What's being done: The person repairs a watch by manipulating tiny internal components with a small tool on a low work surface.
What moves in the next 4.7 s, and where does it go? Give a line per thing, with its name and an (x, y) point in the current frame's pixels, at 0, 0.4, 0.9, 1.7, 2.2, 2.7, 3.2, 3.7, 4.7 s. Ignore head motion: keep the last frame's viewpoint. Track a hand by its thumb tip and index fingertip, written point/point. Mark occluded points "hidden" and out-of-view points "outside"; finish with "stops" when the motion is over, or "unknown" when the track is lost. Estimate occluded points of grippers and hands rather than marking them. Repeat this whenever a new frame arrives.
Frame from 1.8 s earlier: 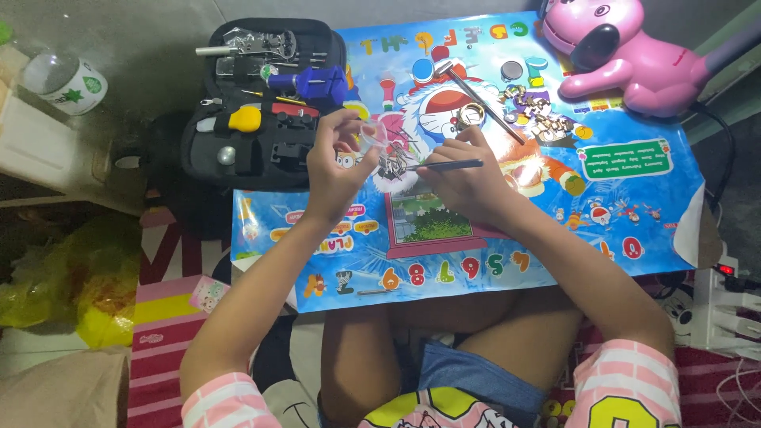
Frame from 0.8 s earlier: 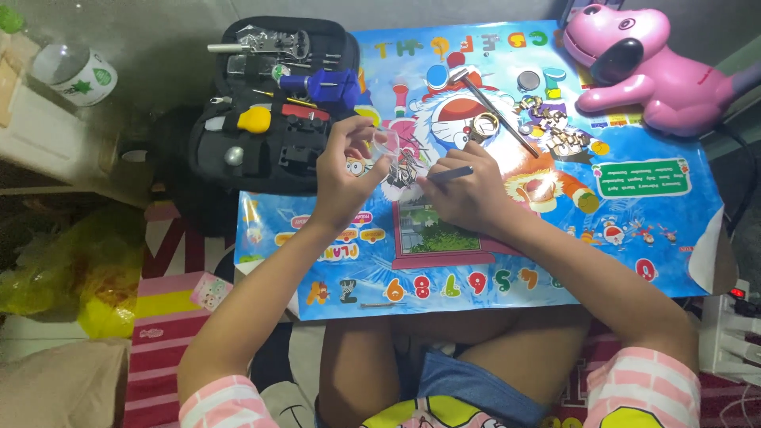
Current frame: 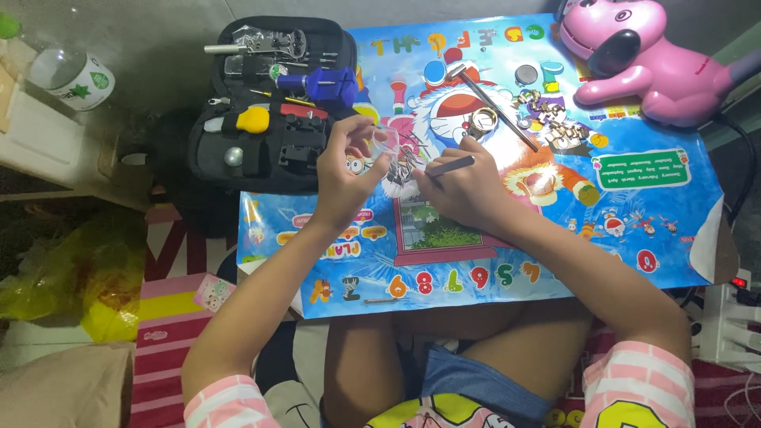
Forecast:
black tweezers: (447, 168) (431, 172) (427, 181) (473, 158) (462, 168) (444, 172) (463, 171) (476, 166) (441, 171)
small clear round plastic case: (383, 141) (385, 141) (384, 141) (392, 148) (407, 169) (412, 177) (405, 171) (400, 163) (401, 156)
left hand: (392, 152)/(372, 118) (392, 153)/(373, 121) (391, 154)/(372, 121) (396, 163)/(383, 129) (408, 176)/(406, 144) (415, 183)/(416, 156) (411, 179)/(411, 150) (404, 170)/(398, 141) (400, 165)/(394, 139)
right hand: (420, 165)/(440, 185) (413, 167)/(429, 185) (410, 171)/(432, 191) (441, 145)/(461, 179) (430, 155)/(451, 187) (417, 168)/(441, 196) (428, 164)/(438, 175) (442, 157)/(433, 155) (419, 164)/(426, 171)

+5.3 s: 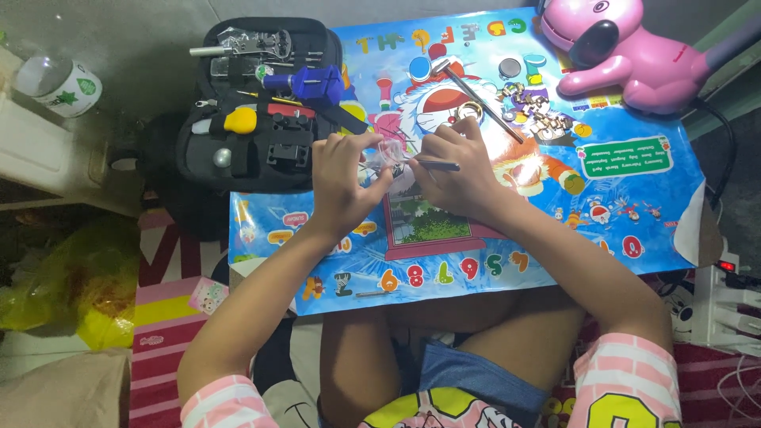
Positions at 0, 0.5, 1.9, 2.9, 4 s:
black tweezers: (433, 165) (466, 149) (465, 171) (479, 144) (467, 169)
small clear round plastic case: (390, 152) (391, 153) (389, 150) (389, 155) (403, 170)
left hand: (391, 161)/(382, 136) (390, 161)/(383, 136) (386, 159)/(377, 132) (390, 165)/(380, 137) (405, 179)/(400, 148)
right hand: (409, 156)/(420, 166) (435, 137)/(441, 150) (429, 171)/(452, 183) (437, 152)/(453, 173) (427, 165)/(446, 174)

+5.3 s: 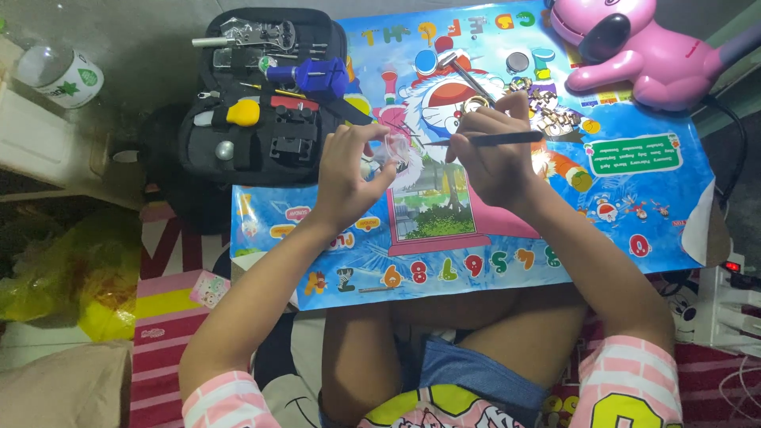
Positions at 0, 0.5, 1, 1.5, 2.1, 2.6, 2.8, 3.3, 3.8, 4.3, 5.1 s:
black tweezers: (487, 140) (441, 175) (446, 152) (460, 145) (437, 152) (440, 153) (449, 147) (461, 152) (460, 162) (438, 160) (439, 153)
small clear round plastic case: (396, 146) (409, 170) (393, 150) (385, 136) (382, 134) (384, 137) (383, 138) (397, 150) (400, 155) (383, 135) (389, 139)
left hand: (393, 156)/(387, 128) (410, 176)/(412, 151) (398, 159)/(389, 130) (386, 150)/(370, 118) (385, 148)/(367, 117) (386, 149)/(370, 119) (387, 150)/(371, 119) (399, 161)/(392, 130) (403, 166)/(397, 135) (387, 148)/(370, 119) (389, 152)/(376, 121)
right hand: (447, 136)/(456, 160) (410, 168)/(429, 177) (420, 154)/(409, 128) (429, 142)/(425, 142) (420, 154)/(419, 149) (421, 155)/(420, 152) (429, 146)/(429, 145) (433, 145)/(430, 146) (429, 153)/(427, 155) (419, 157)/(415, 152) (418, 155)/(415, 152)

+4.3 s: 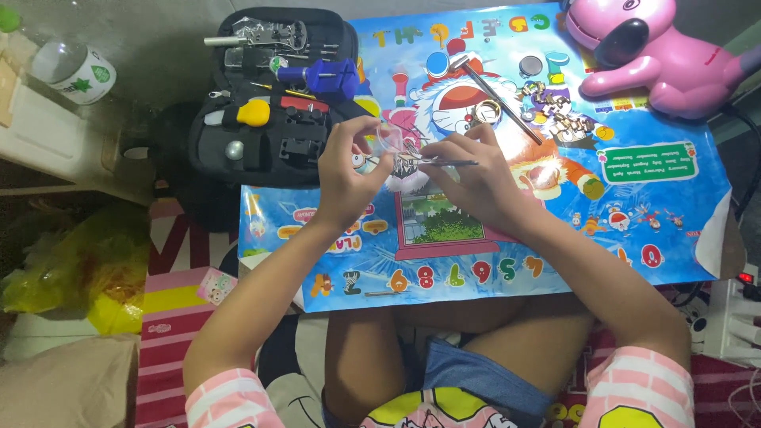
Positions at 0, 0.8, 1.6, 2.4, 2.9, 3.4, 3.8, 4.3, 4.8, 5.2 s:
black tweezers: (444, 163) (444, 156) (455, 165) (460, 161) (454, 164) (460, 155) (478, 164) (472, 167) (450, 177) (479, 179)
small clear round plastic case: (389, 138) (395, 142) (406, 153) (389, 135) (392, 137) (393, 140) (408, 158) (404, 152) (414, 167) (391, 141)
left hand: (392, 151)/(376, 122) (394, 155)/(382, 124) (407, 165)/(402, 136) (390, 148)/(376, 119) (393, 151)/(378, 120) (394, 153)/(381, 124) (410, 167)/(408, 139) (407, 164)/(402, 136) (420, 175)/(419, 149) (392, 152)/(379, 121)
right hand: (424, 160)/(421, 155) (423, 158)/(420, 155) (428, 159)/(422, 157) (434, 159)/(436, 161) (429, 165)/(429, 162) (434, 155)/(438, 155) (437, 149)/(439, 151) (438, 157)/(437, 159) (416, 172)/(419, 166) (444, 167)/(444, 168)

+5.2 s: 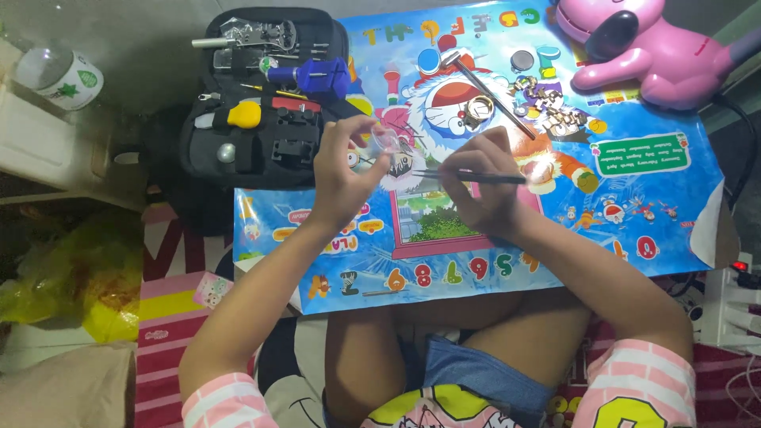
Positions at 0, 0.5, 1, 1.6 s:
black tweezers: (473, 177) (438, 163) (434, 165) (420, 180)
right hand: (438, 165)/(438, 167) (416, 159)/(417, 157) (412, 159)/(415, 159) (407, 169)/(408, 171)

